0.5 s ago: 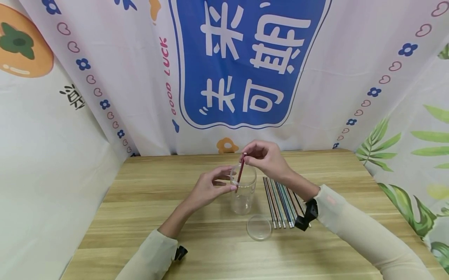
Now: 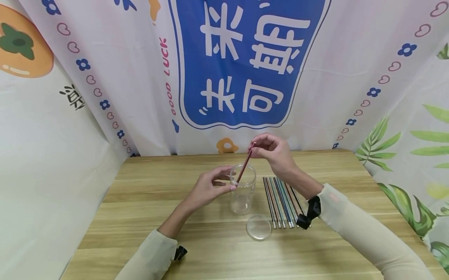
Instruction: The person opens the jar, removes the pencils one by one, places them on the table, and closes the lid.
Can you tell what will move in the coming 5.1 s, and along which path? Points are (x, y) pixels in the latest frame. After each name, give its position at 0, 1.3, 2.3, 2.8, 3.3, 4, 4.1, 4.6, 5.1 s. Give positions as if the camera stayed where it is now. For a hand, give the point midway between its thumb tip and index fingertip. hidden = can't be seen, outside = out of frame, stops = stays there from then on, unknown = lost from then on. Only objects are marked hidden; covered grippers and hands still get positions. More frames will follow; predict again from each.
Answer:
red pencil: (245, 165) (261, 148) (281, 155) (288, 165) (293, 173) (301, 181) (303, 184) (306, 192) (307, 197)
right hand: (245, 147) (271, 121) (284, 125) (284, 134) (285, 143) (288, 155) (288, 157) (290, 166) (288, 172)

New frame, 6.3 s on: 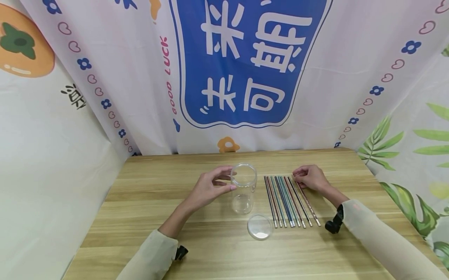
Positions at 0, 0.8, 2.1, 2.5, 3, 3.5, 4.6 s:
right hand: (286, 176) (286, 178) (276, 179) (266, 193) (256, 216) (254, 224) (255, 223)

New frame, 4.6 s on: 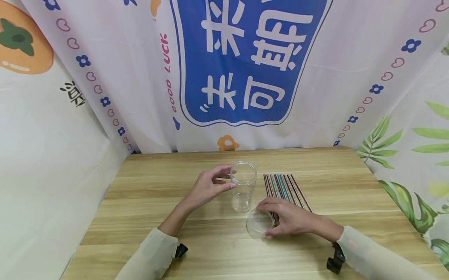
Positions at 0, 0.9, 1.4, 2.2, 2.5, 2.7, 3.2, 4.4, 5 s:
clear round jar lid: (261, 222) (274, 196) (276, 180) (260, 168) (253, 169) (249, 170) (245, 171) stops
right hand: (255, 221) (268, 197) (272, 180) (255, 169) (248, 169) (244, 170) (239, 172) (243, 171) (245, 175)

